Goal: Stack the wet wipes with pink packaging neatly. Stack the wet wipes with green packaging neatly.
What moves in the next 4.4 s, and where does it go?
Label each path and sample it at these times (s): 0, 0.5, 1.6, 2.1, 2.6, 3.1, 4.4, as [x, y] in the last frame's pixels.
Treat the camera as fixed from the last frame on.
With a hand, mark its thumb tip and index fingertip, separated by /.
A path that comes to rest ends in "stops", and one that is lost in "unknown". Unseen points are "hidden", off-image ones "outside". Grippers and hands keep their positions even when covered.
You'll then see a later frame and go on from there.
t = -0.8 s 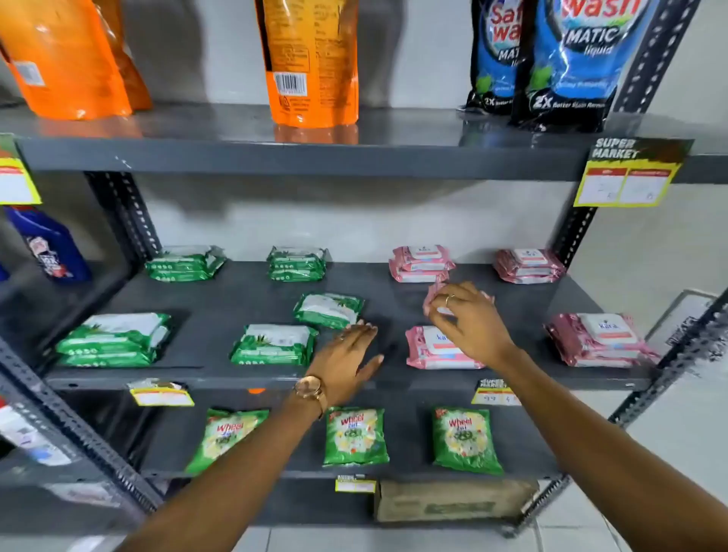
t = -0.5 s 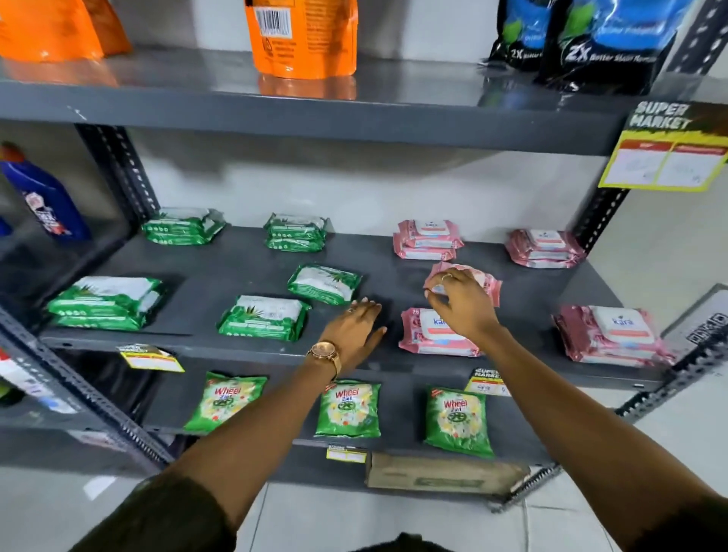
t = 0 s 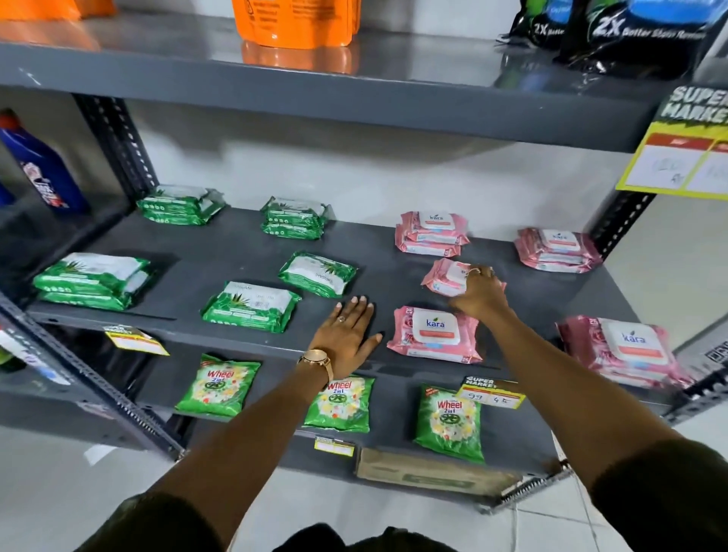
pink Kara wet wipes pack: [461, 280] [456, 264] [436, 319] [430, 317] [432, 315] [433, 315] [441, 321]
green wet wipes pack: [318, 274] [318, 274] [318, 274] [318, 274] [318, 274] [318, 274] [240, 296]
left hand: [377, 333]/[369, 301] [377, 338]/[371, 299] [376, 338]/[370, 302] [376, 337]/[370, 302] [376, 338]/[370, 302] [377, 337]/[370, 301] [199, 293]/[201, 269]
right hand: [446, 303]/[469, 275] [451, 287]/[466, 258] [448, 300]/[451, 266] [434, 341]/[431, 285] [423, 336]/[443, 291] [421, 339]/[444, 286] [231, 321]/[250, 278]

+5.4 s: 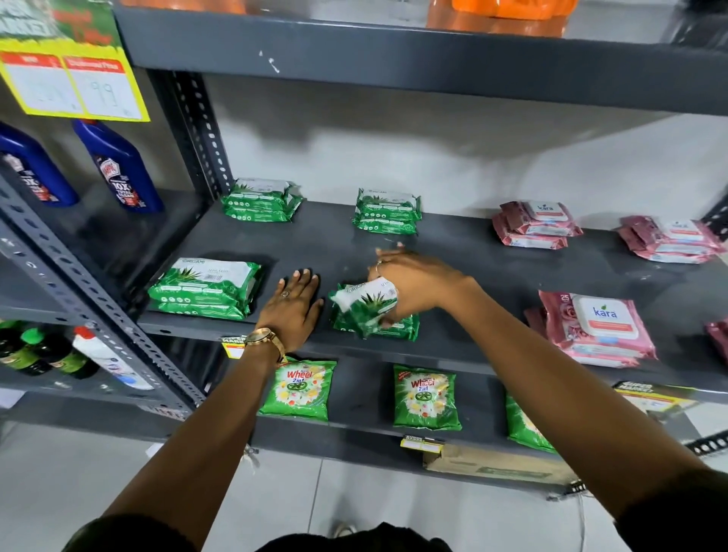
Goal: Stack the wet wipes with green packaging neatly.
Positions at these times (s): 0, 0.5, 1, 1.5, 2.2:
left hand: [317, 299]/[312, 271] [316, 296]/[313, 271] [411, 290]/[395, 257] [416, 293]/[400, 266] [418, 296]/[397, 263]
right hand: [383, 324]/[373, 286] [361, 323]/[380, 279] [525, 279]/[565, 251] [560, 298]/[564, 277] [557, 292]/[571, 269]

